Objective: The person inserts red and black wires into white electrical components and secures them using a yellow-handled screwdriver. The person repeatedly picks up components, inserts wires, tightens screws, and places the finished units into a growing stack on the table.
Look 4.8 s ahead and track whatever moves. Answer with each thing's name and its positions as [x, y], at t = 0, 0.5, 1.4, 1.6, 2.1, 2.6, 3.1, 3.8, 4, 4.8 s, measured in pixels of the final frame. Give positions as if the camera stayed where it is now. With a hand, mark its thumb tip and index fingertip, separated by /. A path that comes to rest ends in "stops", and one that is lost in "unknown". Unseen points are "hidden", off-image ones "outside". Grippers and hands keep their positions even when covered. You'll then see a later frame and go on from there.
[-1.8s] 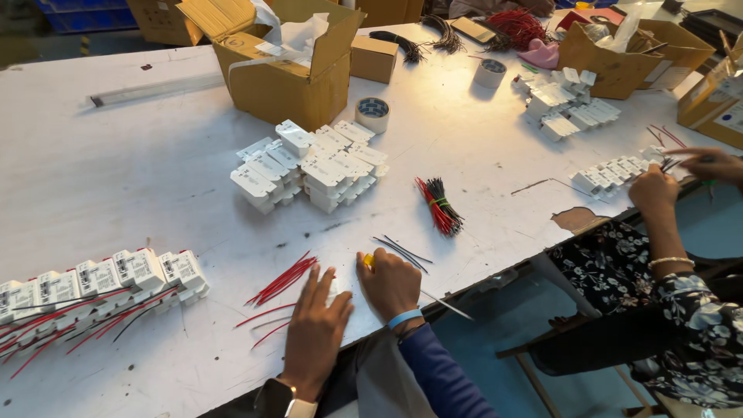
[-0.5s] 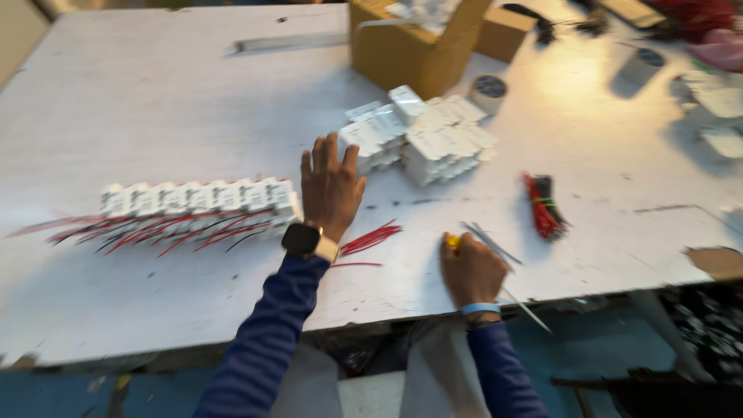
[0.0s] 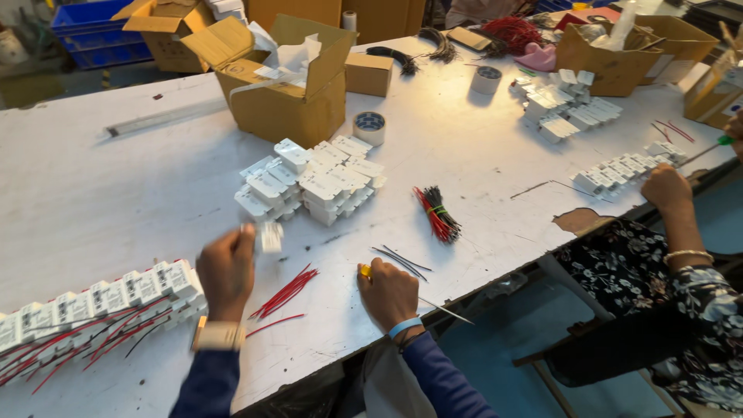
yellow-handled screwdriver: [409, 293] [412, 291] [512, 200] [679, 171] outside [389, 315] [380, 303] [340, 282] [339, 283] [378, 270]
white electrical component: [267, 237] [345, 293] [339, 297] [339, 297] [339, 297] [335, 298] [335, 298] [341, 298] stops
short red wire: hidden hidden hidden hidden hidden hidden [285, 306] [301, 319] [301, 320] [308, 323]
left hand: [250, 232]/[252, 250] [329, 308]/[329, 300] [298, 304]/[291, 302] [295, 303]/[290, 302] [295, 307]/[290, 298] [288, 311]/[287, 294] [297, 309]/[298, 306] [310, 319]/[307, 319] [311, 319]/[307, 318] [318, 321]/[315, 319]
right hand: [359, 267]/[375, 279] [350, 272]/[376, 280] [508, 267]/[511, 272] [524, 287]/[528, 294] [475, 387]/[495, 398] [323, 305]/[332, 283] [340, 304]/[338, 285] [369, 217]/[364, 266] [361, 220]/[360, 267] [377, 222]/[381, 262]

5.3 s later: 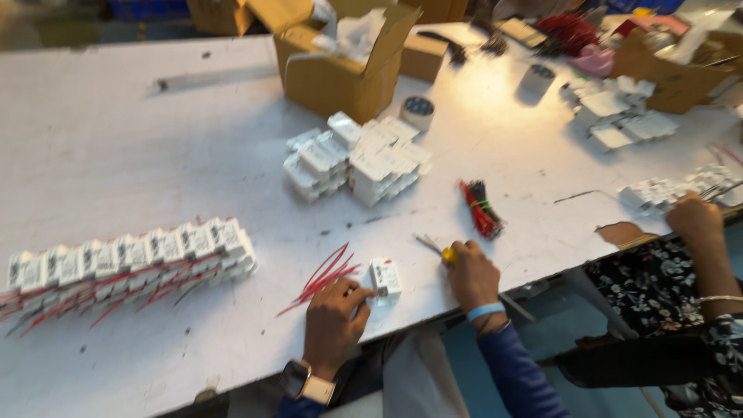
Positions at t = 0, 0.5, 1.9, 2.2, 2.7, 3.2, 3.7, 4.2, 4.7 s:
yellow-handled screwdriver: [482, 281] [480, 264] [413, 257] [409, 257] [437, 263] [431, 294] [432, 286] [434, 289] [433, 302]
white electrical component: [385, 280] [385, 280] [385, 280] [385, 280] [368, 275] [270, 262] outside [0, 263] [2, 273]
short red wire: [352, 302] [352, 303] hidden hidden [320, 313] [131, 325] outside outside outside
short black wire: [447, 252] [446, 233] [358, 301] [358, 298] [224, 311] [56, 327] outside outside outside
left hand: [365, 302]/[371, 295] [363, 291]/[364, 281] [371, 298]/[364, 297] [374, 297]/[366, 297] [392, 293]/[379, 271] [282, 280]/[260, 251] [18, 272]/outside [25, 255]/outside [325, 185]/[297, 137]
right hand: [445, 260]/[453, 254] [450, 248]/[451, 238] [453, 198]/[438, 247] [447, 203]/[433, 247] [438, 197]/[436, 242] [413, 236]/[412, 268] [414, 239]/[415, 272] [414, 240]/[414, 272] [415, 246]/[414, 277]

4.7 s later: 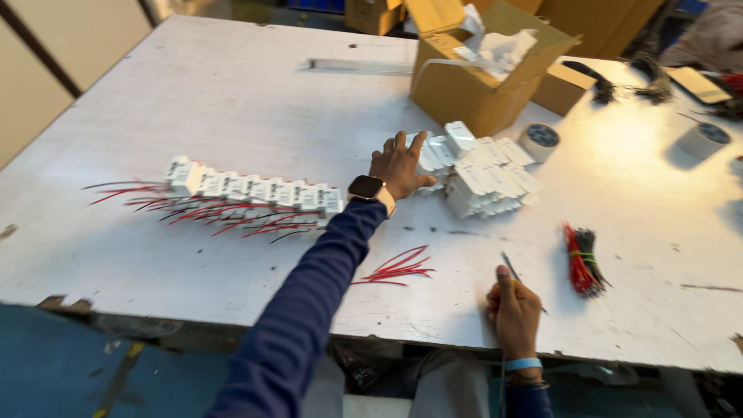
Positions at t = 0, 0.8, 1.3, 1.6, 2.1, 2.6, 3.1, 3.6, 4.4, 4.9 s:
yellow-handled screwdriver: [505, 331] [509, 325] [496, 328] [519, 329] [500, 340] [555, 327] [579, 336] [572, 325] [499, 325] [517, 276]
white electrical component: hidden [432, 168] [438, 269] [457, 278] [450, 289] [454, 295] [467, 291] stops
white electrical component: hidden [447, 166] [459, 280] [474, 292] [467, 302] [492, 302] stops
white electrical component: hidden [420, 158] [446, 235] stops
short black wire: [521, 280] [521, 280] [521, 280] [521, 280] [521, 280] [521, 280] [527, 278] [537, 256] [430, 258] [432, 299]
short black wire: [524, 282] [524, 282] [524, 282] [524, 282] [524, 282] [524, 282] [525, 279] [535, 258] [430, 261] hidden
left hand: [431, 182]/[420, 132] [451, 185]/[434, 155] [432, 271]/[433, 255] [457, 284]/[457, 269] [450, 298]/[445, 285] [442, 298]/[440, 290] [497, 350]/[497, 338] [514, 347]/[511, 328] [430, 266]/[433, 266] [444, 306]/[441, 302]
right hand: [504, 269]/[492, 299] [505, 264]/[494, 298] [462, 280]/[469, 282] [471, 285]/[484, 271] [469, 292]/[480, 284] [517, 285]/[525, 280] [530, 301]/[545, 300] [533, 282]/[532, 287] [454, 287]/[457, 295] [586, 229]/[555, 284]

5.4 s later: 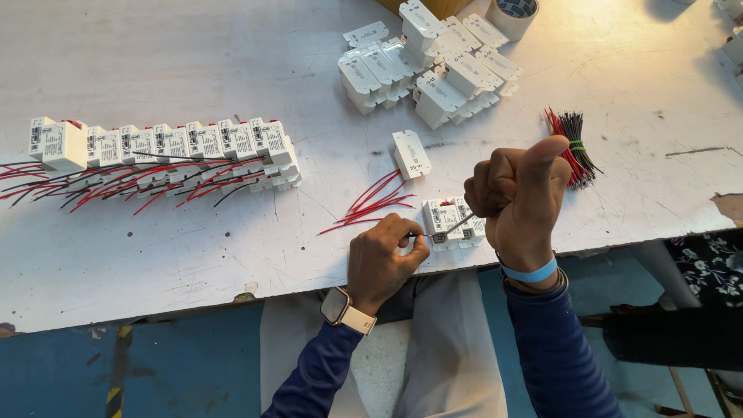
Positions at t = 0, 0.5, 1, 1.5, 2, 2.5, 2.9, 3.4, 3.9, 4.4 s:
yellow-handled screwdriver: [490, 204] [481, 208] [544, 214] [548, 219] [542, 216] [539, 206] [537, 204] [542, 209] outside [527, 381]
short black wire: [406, 236] [403, 240] [397, 223] stops
short black wire: hidden hidden hidden [452, 258] [448, 243] [446, 237] [445, 240] [446, 238] [427, 225] [427, 225]
left hand: [421, 239]/[418, 234] [428, 243]/[426, 237] [424, 236]/[423, 230] [456, 263]/[458, 253] [452, 245]/[453, 235] [455, 240]/[454, 235] [456, 241]/[454, 235] [462, 244]/[458, 240] [372, 204]/[374, 192] [369, 170]/[365, 174]
right hand: [571, 149]/[526, 200] [550, 166]/[513, 203] [694, 176]/[595, 216] [667, 177]/[591, 214] [654, 172]/[585, 212] [656, 160]/[586, 206] [657, 157]/[586, 204] [657, 168]/[583, 202] outside/[595, 406] [555, 381]/[553, 371]

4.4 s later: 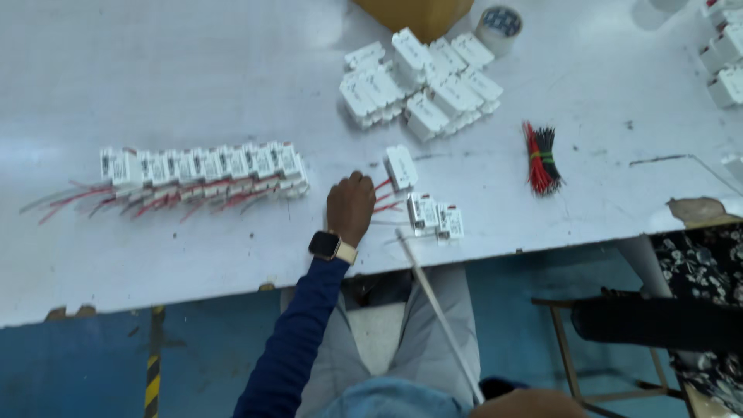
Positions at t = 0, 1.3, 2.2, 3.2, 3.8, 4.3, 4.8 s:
yellow-handled screwdriver: [464, 372] [464, 209] [465, 209] [463, 209] [463, 213] [489, 228] [486, 279]
short red wire: [366, 209] [395, 228] [397, 227] [397, 229] [398, 230] hidden hidden
left hand: [371, 188]/[368, 191] [405, 231]/[402, 223] [405, 230]/[401, 231] [407, 230]/[404, 231] [409, 230]/[405, 232] [396, 238]/[393, 235] [371, 256]/[370, 249]
right hand: [475, 372]/[489, 365] [493, 173]/[491, 216] [491, 174]/[490, 218] [490, 172]/[492, 217] [486, 175]/[484, 220] [493, 198]/[479, 224] [447, 240]/[461, 232]

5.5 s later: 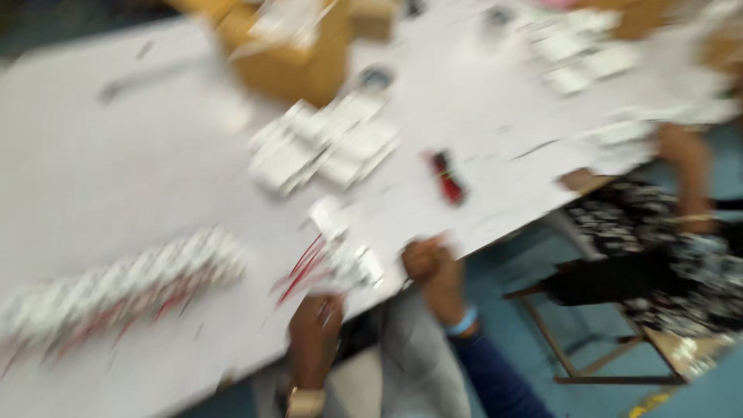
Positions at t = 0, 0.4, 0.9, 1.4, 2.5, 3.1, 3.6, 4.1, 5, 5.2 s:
yellow-handled screwdriver: [427, 261] [378, 265] [374, 262] [378, 259] [420, 279] [440, 260] [427, 252] [415, 245] [449, 282] [446, 283]
white electrical component: [340, 262] [340, 262] [340, 262] [340, 262] [323, 264] [342, 268] [28, 287] [36, 294] stops
white electrical component: [367, 267] [367, 267] [367, 267] [367, 267] [354, 273] [363, 273] [61, 274] [74, 281] stops
short red wire: [326, 310] [330, 296] [334, 292] [335, 290] hidden hidden hidden hidden hidden hidden
left hand: [338, 303]/[333, 300] [340, 293]/[336, 292] [343, 288]/[339, 287] [342, 286]/[339, 287] [363, 287]/[342, 259] [376, 293]/[359, 258] [85, 281]/[45, 262] [111, 260]/[43, 255] [355, 241]/[341, 200] [345, 223]/[343, 213]
right hand: [435, 236]/[425, 265] [411, 219]/[401, 258] [406, 217]/[398, 255] [409, 216]/[401, 253] [416, 241]/[416, 281] [407, 250]/[422, 252] unknown

